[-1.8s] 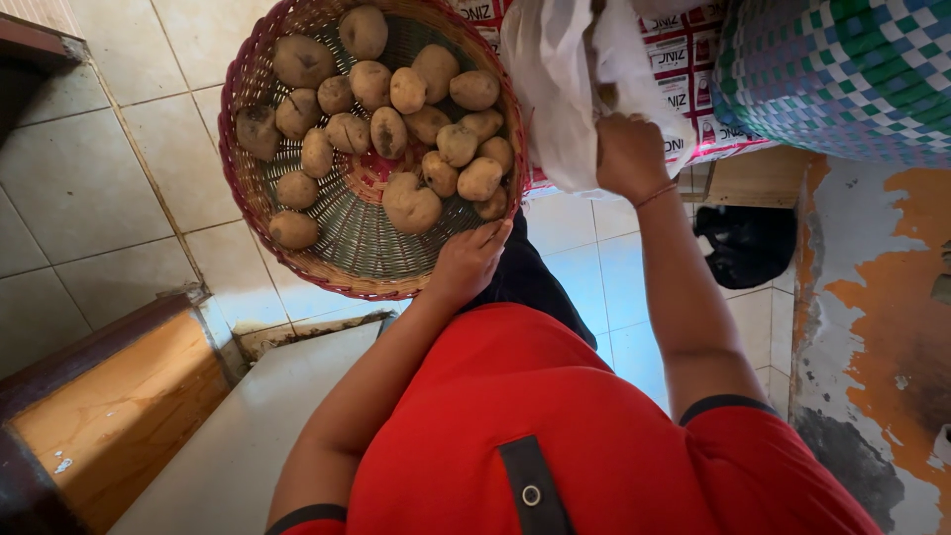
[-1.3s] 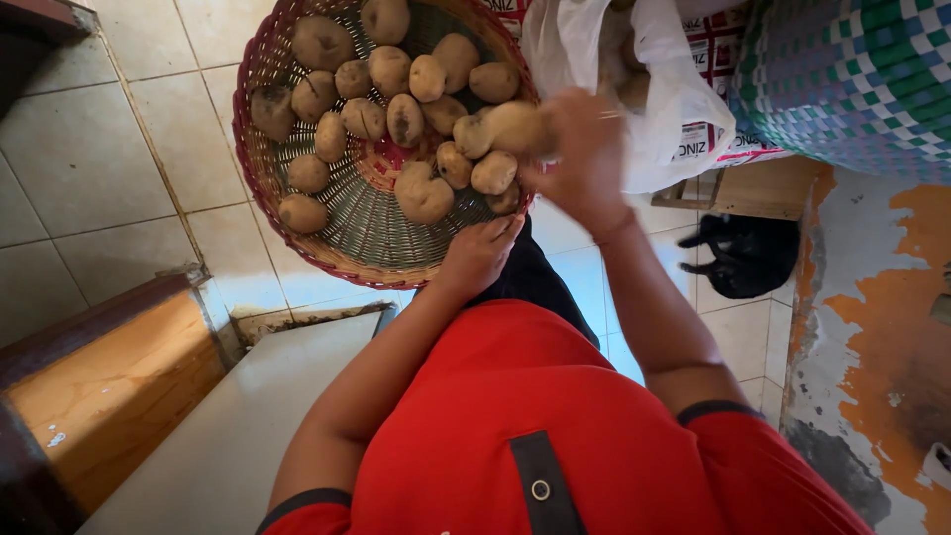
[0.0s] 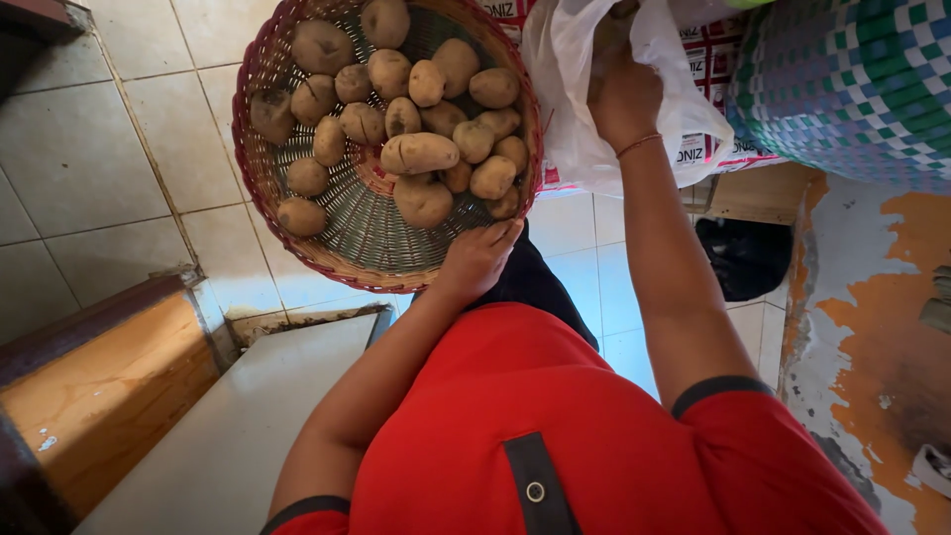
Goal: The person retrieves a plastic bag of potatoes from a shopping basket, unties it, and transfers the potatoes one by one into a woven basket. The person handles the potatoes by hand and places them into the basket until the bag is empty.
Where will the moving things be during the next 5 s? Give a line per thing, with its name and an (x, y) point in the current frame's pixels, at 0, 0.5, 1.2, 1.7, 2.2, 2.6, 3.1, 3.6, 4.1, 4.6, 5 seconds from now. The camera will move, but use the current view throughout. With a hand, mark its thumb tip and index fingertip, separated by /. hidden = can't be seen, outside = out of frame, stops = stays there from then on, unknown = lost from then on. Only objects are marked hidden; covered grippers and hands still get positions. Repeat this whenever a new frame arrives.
small round potato: hidden (618, 80) (464, 212) stops
oval brown potato: hidden hidden hidden hidden (611, 61) (468, 51) (416, 25) stops
oval potato with slits: hidden hidden hidden hidden hidden hidden hidden (632, 100) (539, 91) (447, 100) (447, 100)
right hand: (601, 80)/(619, 46) (604, 107)/(630, 71) (612, 59)/(613, 53) (599, 84)/(624, 26) (591, 98)/(631, 44) (469, 85)/(493, 17) (638, 73)/(630, 64) (643, 111)/(652, 88) (534, 115)/(565, 78) (637, 61)/(631, 51) (643, 66)/(655, 36)

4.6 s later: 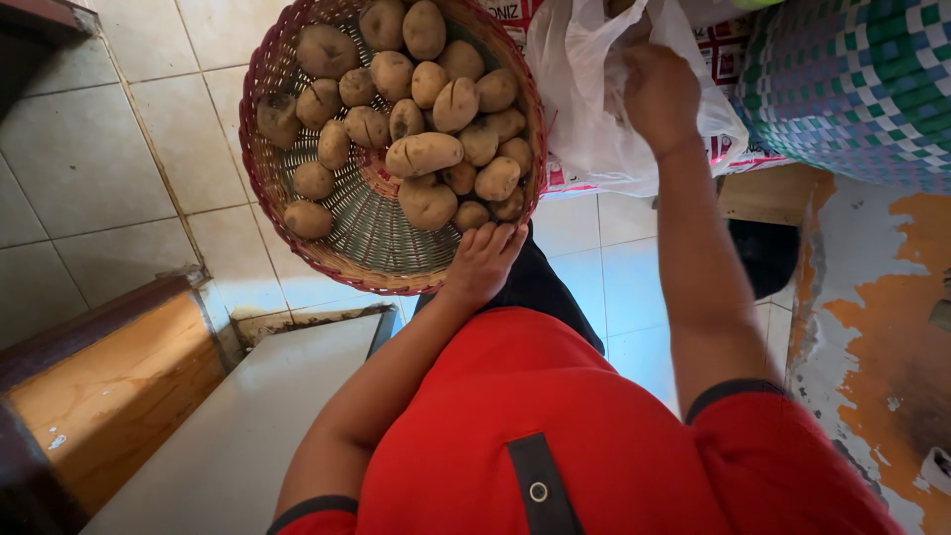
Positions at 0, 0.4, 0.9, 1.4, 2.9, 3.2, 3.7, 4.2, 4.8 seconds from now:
white plastic bag: (629, 95) (629, 95) (629, 95) (629, 95) (629, 79) (630, 79) (634, 75) (634, 75) (624, 84)
round brown potato: hidden (638, 64) (617, 81) (460, 181) stops
large oval potato: hidden hidden hidden hidden hidden hidden (535, 61) (462, 40) (462, 40)
right hand: (644, 65)/(637, 56) (650, 70)/(661, 40) (593, 111)/(626, 66) (466, 204)/(470, 148) (578, 24)/outside (580, 33)/outside (528, 85)/(559, 36) (643, 49)/(640, 34) (628, 39)/(644, 18)

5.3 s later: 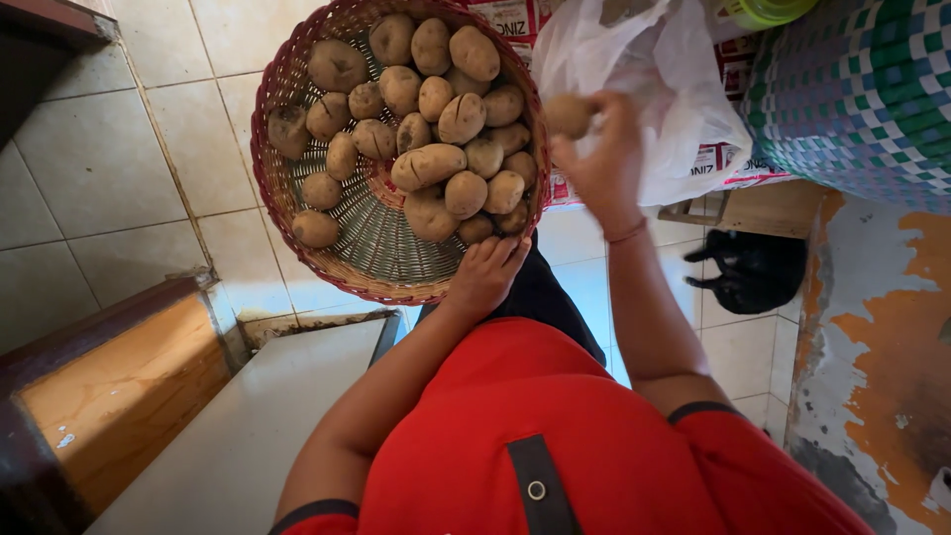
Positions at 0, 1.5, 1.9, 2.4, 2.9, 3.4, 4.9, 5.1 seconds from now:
white plastic bag: (642, 101) (611, 133) (644, 127) (647, 114) (647, 114) (648, 113) (646, 121) (646, 121)
small round potato: (566, 116) (523, 133) stops
smooth oval potato: hidden hidden hidden (609, 158) (402, 106) (326, 130) stops
right hand: (561, 138)/(592, 98) (580, 124)/(607, 85) (633, 95)/(668, 59) (587, 184)/(620, 127) (489, 124)/(508, 73) (598, 148)/(597, 127) (540, 196)/(558, 163) (538, 191)/(546, 159)

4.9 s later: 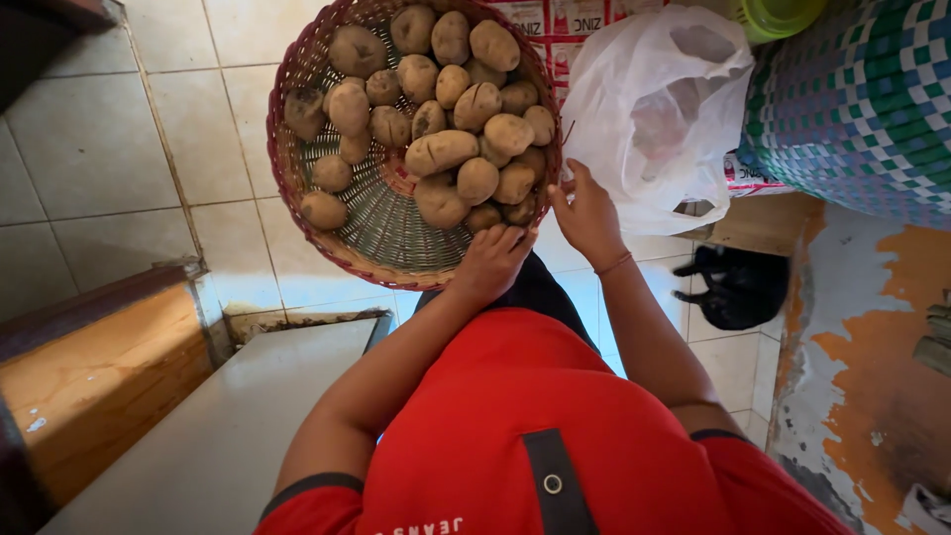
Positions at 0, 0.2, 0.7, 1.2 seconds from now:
left hand: (520, 253)/(535, 231) (520, 254)/(533, 230) (261, 163)/(266, 162) (276, 164)/(314, 155)
right hand: (552, 188)/(570, 158) (549, 184)/(558, 154) (557, 180)/(562, 160) (556, 168)/(553, 154)

